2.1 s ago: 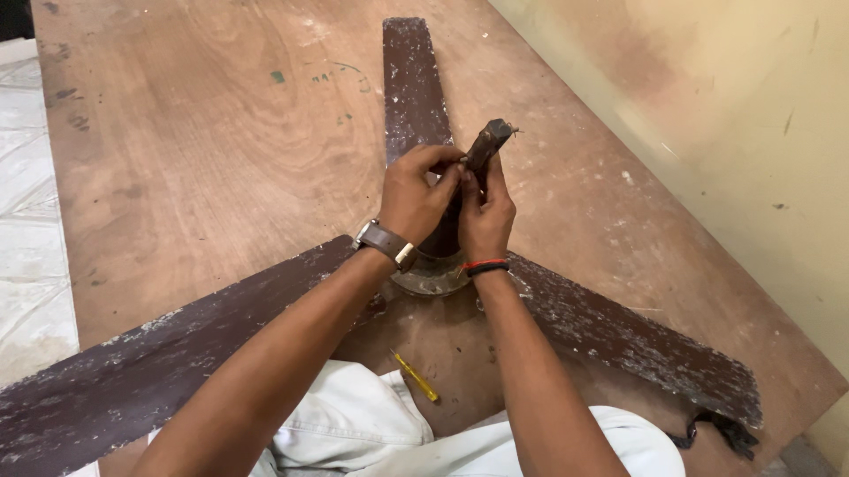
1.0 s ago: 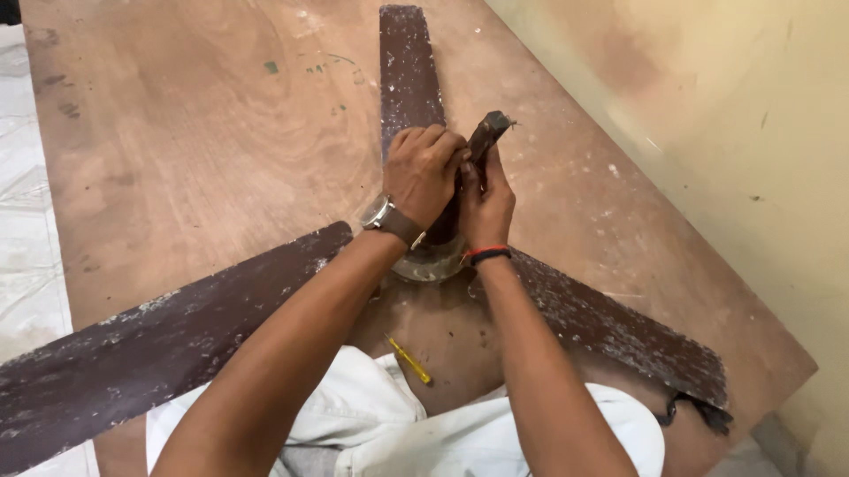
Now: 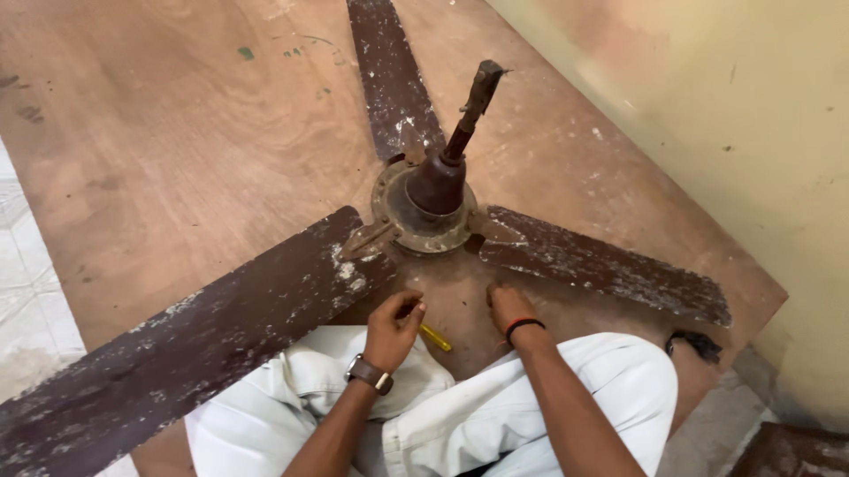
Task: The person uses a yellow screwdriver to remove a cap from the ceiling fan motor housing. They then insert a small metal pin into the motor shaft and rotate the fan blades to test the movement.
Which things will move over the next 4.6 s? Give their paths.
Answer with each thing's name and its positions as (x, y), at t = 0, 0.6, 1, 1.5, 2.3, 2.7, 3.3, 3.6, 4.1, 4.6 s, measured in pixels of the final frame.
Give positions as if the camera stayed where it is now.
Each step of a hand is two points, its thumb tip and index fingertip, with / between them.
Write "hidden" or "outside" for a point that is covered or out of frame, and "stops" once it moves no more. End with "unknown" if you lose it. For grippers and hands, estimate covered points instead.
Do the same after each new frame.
small metal pin: hidden (436, 306) (425, 291) (423, 293) (416, 299) stops
left hand: (423, 307)/(419, 295) (435, 313)/(435, 298) (419, 295)/(421, 287) (417, 303)/(419, 293) (409, 304)/(408, 294) (409, 303)/(408, 294) (407, 300)/(407, 295) (403, 300)/(398, 302) (402, 302)/(398, 311) (402, 296)/(400, 302)
right hand: (494, 306)/(491, 299) (441, 301)/(438, 296) (432, 295)/(426, 287) (430, 294)/(425, 289) (434, 302)/(425, 298) (433, 304)/(422, 300) (429, 304)/(423, 306) (419, 310)/(420, 308) (420, 308)/(423, 301) (426, 300)/(419, 298)

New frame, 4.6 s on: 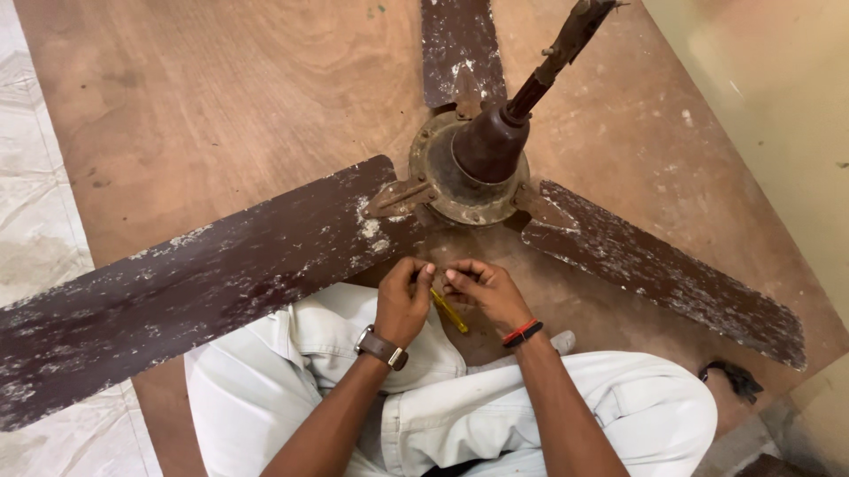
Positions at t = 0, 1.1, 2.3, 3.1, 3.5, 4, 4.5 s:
left hand: (430, 268)/(427, 273) (426, 270)/(421, 279) (443, 277)/(443, 267) (436, 280)/(433, 262) (431, 279)/(433, 270) (428, 276)/(432, 272) (430, 279)/(431, 262)
right hand: (454, 276)/(447, 271) (445, 282)/(443, 259) (473, 263)/(461, 249) (459, 272)/(453, 260) (452, 281)/(445, 269) (453, 276)/(442, 272) (468, 273)/(460, 277)

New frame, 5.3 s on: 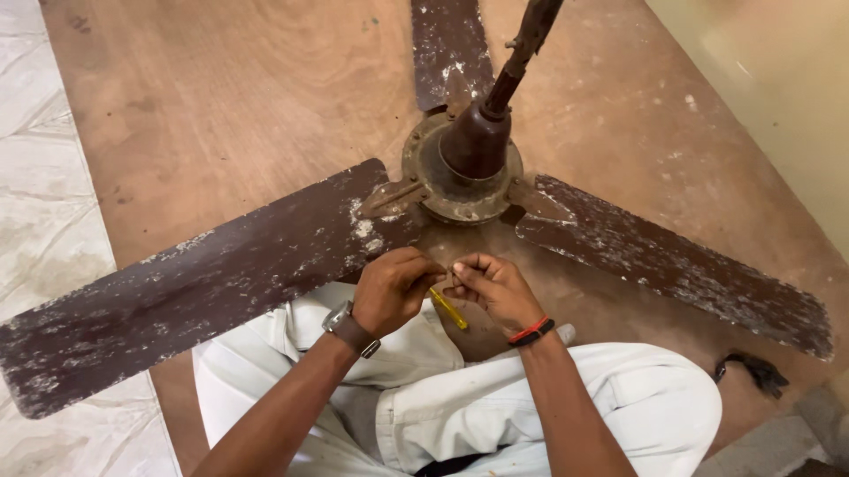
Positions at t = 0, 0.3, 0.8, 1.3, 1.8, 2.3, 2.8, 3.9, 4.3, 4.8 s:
small metal pin: (450, 272) (450, 270) (458, 265) (453, 268) (459, 265) (474, 255) (464, 253) (460, 259) (460, 262) (465, 270)
left hand: (435, 277)/(437, 273) (440, 275)/(442, 272) (416, 275)/(421, 255) (428, 276)/(447, 263) (450, 269)/(449, 261) (447, 267)/(444, 247) (452, 258)/(456, 250) (447, 268)/(447, 261) (447, 270)/(443, 264) (442, 281)/(458, 265)
right hand: (462, 268)/(454, 267) (460, 267)/(455, 263) (472, 259)/(463, 263) (466, 264)/(458, 270) (471, 260)/(462, 259) (489, 253)/(480, 255) (477, 254)/(468, 259) (477, 261)/(461, 258) (479, 262)/(462, 263) (480, 257)/(474, 271)

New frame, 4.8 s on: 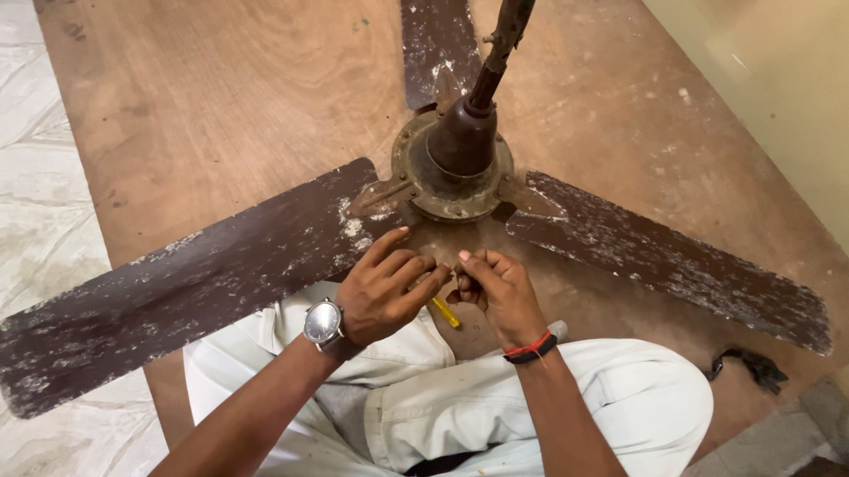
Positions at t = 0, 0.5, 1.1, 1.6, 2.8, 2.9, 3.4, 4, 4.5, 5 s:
small metal pin: (454, 269) (454, 264) (457, 268) (456, 268) (463, 266) (463, 266) (469, 267) (503, 234) (465, 244) (457, 253)
left hand: (430, 280)/(445, 264) (440, 267)/(445, 260) (441, 269)/(451, 278) (437, 268)/(450, 277) (449, 270)/(459, 280) (448, 267)/(461, 281) (451, 269)/(463, 284) (463, 254)/(458, 240) (457, 246)/(458, 240) (449, 259)/(449, 249)
right hand: (469, 255)/(464, 270) (468, 255)/(461, 267) (471, 265)/(464, 267) (491, 261)/(463, 257) (479, 268)/(468, 265) (481, 269)/(470, 264) (489, 269)/(480, 264) (514, 240)/(501, 229) (475, 249)/(468, 237) (464, 259)/(460, 253)

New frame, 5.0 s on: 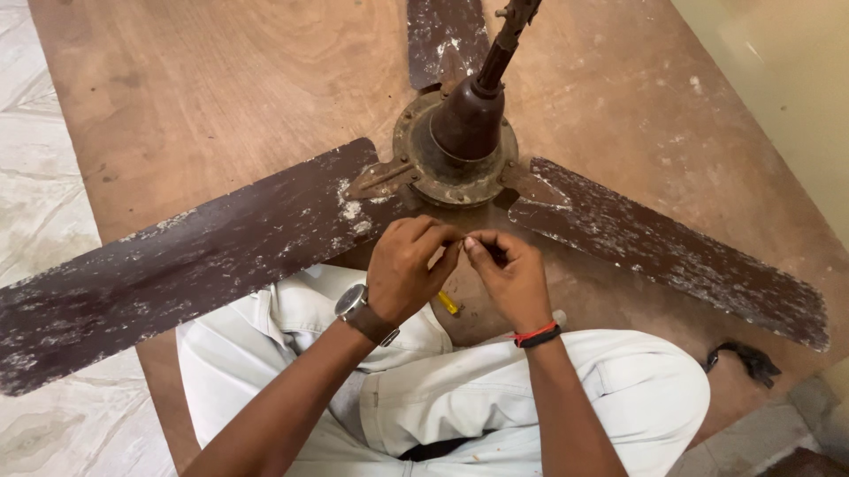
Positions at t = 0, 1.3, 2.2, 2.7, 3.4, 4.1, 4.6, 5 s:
small metal pin: (463, 238) (459, 241) (454, 232) (519, 169) (505, 10) (500, 8) (500, 4) (499, 0)
left hand: (456, 245)/(456, 234) (454, 247)/(450, 239) (446, 226)/(450, 223) (439, 251)/(440, 246) stops
right hand: (470, 245)/(465, 239) (466, 244)/(460, 236) (466, 236)/(466, 221) (521, 176)/(522, 164) outside outside outside outside

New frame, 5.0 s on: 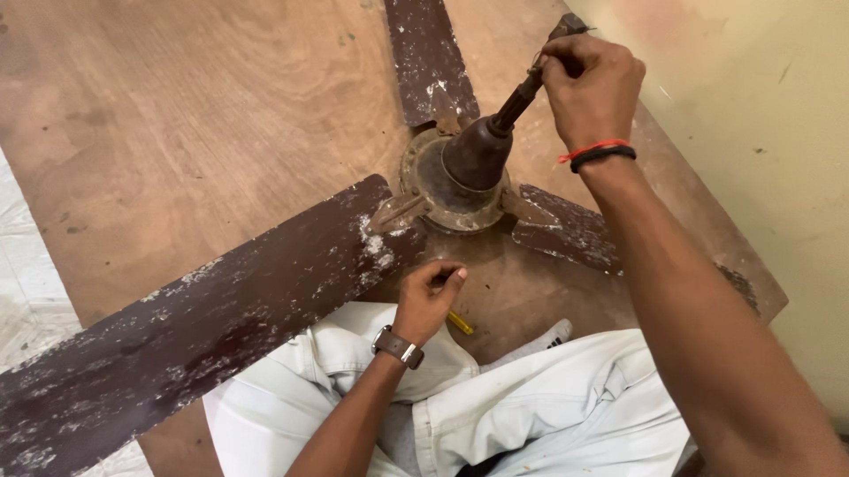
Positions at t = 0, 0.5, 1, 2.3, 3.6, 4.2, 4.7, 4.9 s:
small metal pin: (536, 62) (529, 89) (483, 218) (499, 240) (519, 83) (519, 79) (509, 58) (500, 61)
left hand: (462, 274)/(462, 267) (458, 267)/(458, 260) (482, 227)/(480, 215) (502, 244)/(497, 240) (512, 86)/(508, 80) (513, 80)/(513, 74) (502, 56)/(497, 47) (492, 62)/(491, 52)
right hand: (549, 54)/(547, 45) (545, 97)/(536, 89) (493, 223)/(483, 211) (525, 248)/(520, 234) (545, 234)/(533, 228) (541, 236)/(530, 231) (530, 239)/(520, 238) (530, 241)/(519, 238)

